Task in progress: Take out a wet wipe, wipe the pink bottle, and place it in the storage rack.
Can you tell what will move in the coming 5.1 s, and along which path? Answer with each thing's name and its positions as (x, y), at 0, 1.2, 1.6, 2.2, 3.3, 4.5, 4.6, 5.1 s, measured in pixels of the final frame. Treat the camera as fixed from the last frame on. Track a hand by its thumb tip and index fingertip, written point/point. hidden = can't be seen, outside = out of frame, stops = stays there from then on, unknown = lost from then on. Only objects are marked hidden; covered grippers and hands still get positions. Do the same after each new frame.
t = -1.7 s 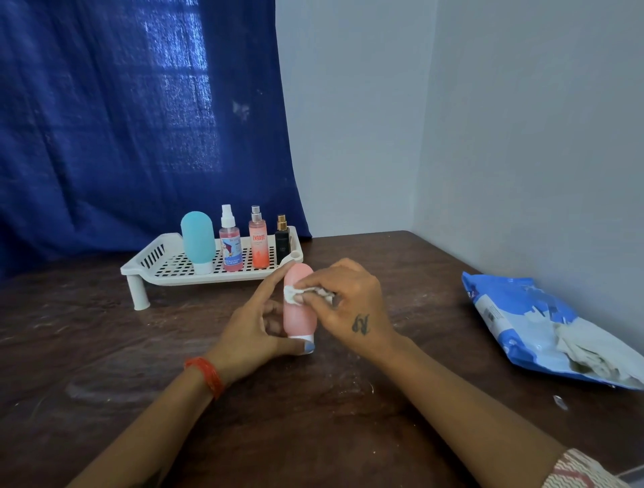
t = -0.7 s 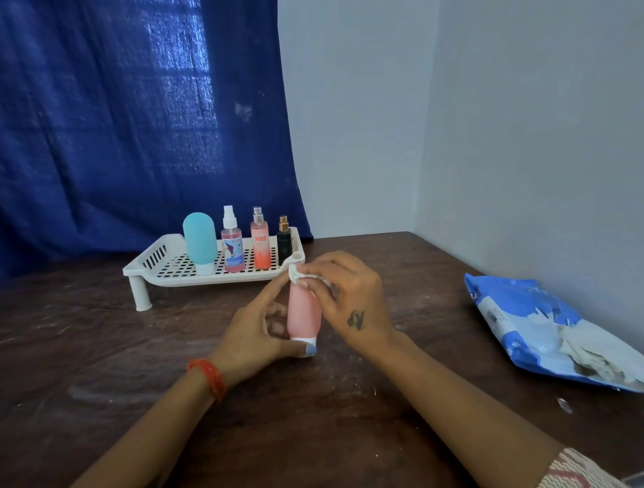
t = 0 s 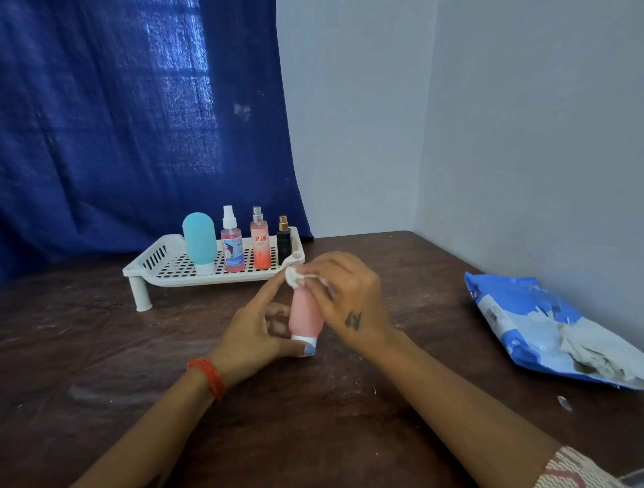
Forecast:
crumpled white wet wipe: (296, 277) (323, 260) (310, 286) (306, 272) (313, 266) (322, 267) (324, 278) (315, 306)
right hand: (306, 275)/(303, 266) (323, 256)/(323, 247) (316, 287)/(309, 274) (309, 279)/(309, 265) (328, 273)/(321, 262) (336, 268)/(326, 263) (331, 282)/(327, 272) (319, 309)/(318, 301)

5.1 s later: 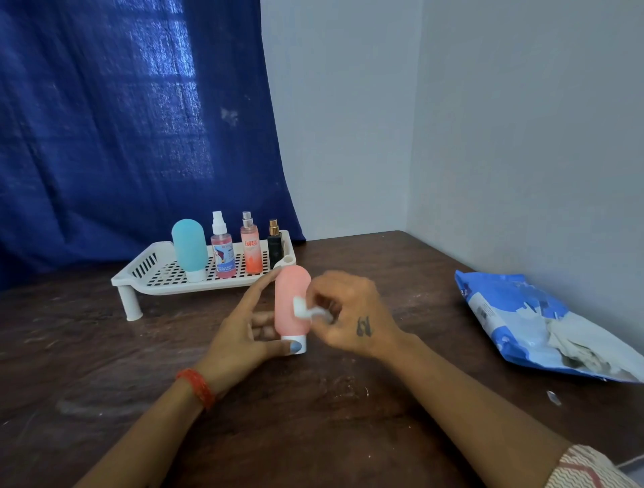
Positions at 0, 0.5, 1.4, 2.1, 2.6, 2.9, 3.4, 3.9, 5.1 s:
crumpled white wet wipe: (306, 310) (306, 331) (313, 275) (306, 280) (290, 278) (303, 281) (305, 279) (286, 280) (315, 287)
right hand: (310, 313)/(309, 305) (311, 326)/(305, 323) (313, 276)/(314, 257) (307, 280)/(303, 264) (304, 292)/(294, 270) (308, 288)/(304, 269) (310, 284)/(305, 265) (297, 298)/(291, 272) (317, 276)/(314, 269)

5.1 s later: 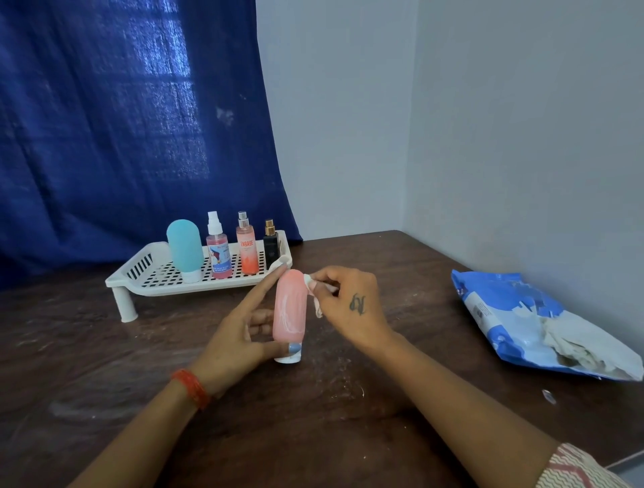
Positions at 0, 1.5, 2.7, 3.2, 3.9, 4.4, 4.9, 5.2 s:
crumpled white wet wipe: (311, 287) (300, 298) (303, 304) (296, 303) (297, 295) (281, 298) (271, 301) (287, 289)
right hand: (313, 276)/(309, 269) (301, 298)/(299, 292) (305, 309)/(302, 302) (299, 306)/(297, 296) (304, 298)/(297, 289) (299, 302)/(285, 296) (287, 323)/(275, 303) (303, 296)/(291, 287)

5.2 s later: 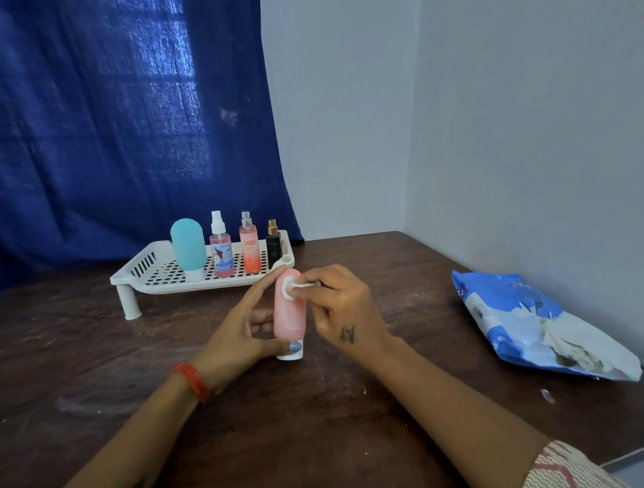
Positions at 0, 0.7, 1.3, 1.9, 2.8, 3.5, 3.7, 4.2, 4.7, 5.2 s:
crumpled white wet wipe: (290, 288) (288, 288) (295, 284) (297, 291) (299, 309) (302, 304) (292, 311) (296, 308) (298, 311) (296, 317)
right hand: (306, 295)/(294, 286) (302, 297)/(293, 286) (310, 288)/(301, 275) (301, 292)/(296, 275) (300, 313)/(298, 307) (301, 306)/(299, 298) (293, 315)/(290, 305) (295, 314)/(291, 300) (296, 316)/(295, 306) (296, 317)/(294, 310)

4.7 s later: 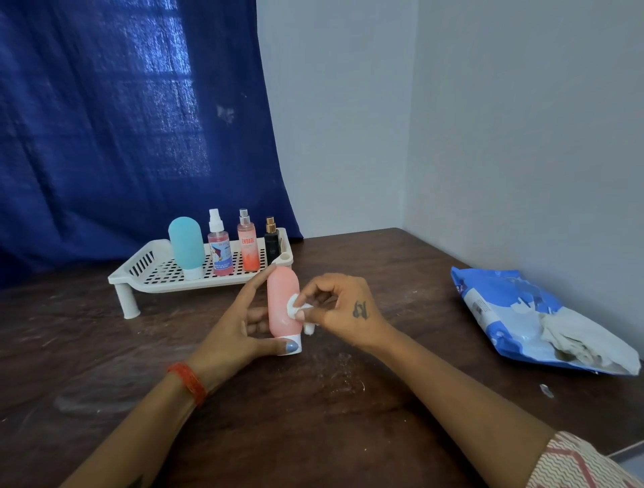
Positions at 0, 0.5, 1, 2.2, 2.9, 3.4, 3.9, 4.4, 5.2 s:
crumpled white wet wipe: (297, 309) (295, 314) (279, 324) (286, 331) (268, 326) (272, 279) (298, 265) (300, 267) (300, 287)
left hand: (298, 351)/(279, 262) (298, 349)/(280, 262) (296, 351)/(282, 264) (294, 347)/(279, 264) (296, 347)/(280, 259) (297, 344)/(275, 253) (299, 341)/(275, 248) (295, 343)/(271, 249) (292, 344)/(276, 260)
right hand: (295, 313)/(294, 304) (295, 315)/(293, 308) (283, 327)/(277, 320) (299, 322)/(277, 320) (289, 328)/(273, 323) (287, 291)/(279, 278) (305, 259)/(300, 254) (306, 262)/(303, 260) (297, 292)/(298, 282)

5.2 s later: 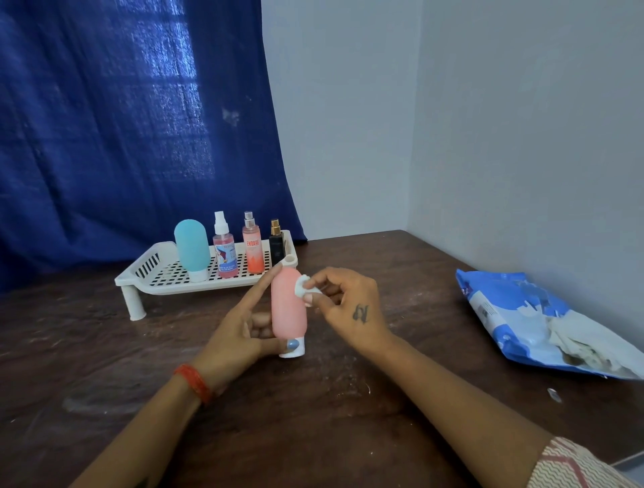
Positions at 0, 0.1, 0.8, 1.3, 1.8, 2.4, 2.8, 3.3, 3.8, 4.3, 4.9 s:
pink squeeze bottle with white cap: (289, 312) (289, 312) (281, 303) (265, 294) (265, 284) (255, 283) (254, 285) (246, 287) (236, 267) (138, 197) (139, 227)
crumpled white wet wipe: (305, 289) (300, 293) (297, 313) (279, 317) (305, 303) (305, 306) (308, 318) stops
left hand: (298, 346)/(281, 263) (296, 346)/(281, 263) (295, 337)/(270, 258) (285, 319)/(244, 261) (284, 306)/(237, 251) (281, 305)/(227, 242) (276, 305)/(225, 247) (259, 308)/(220, 249) (265, 292)/(216, 247) (172, 246)/(126, 208) (155, 255)/(119, 221)
right hand: (302, 294)/(303, 284) (299, 298)/(299, 291) (297, 319)/(296, 309) (295, 317)/(282, 311) (306, 297)/(296, 294) (308, 296)/(307, 295) (303, 319)/(306, 308) (228, 262)/(245, 264) (231, 251)/(217, 244) (154, 186)/(123, 185) (151, 214)/(125, 220)

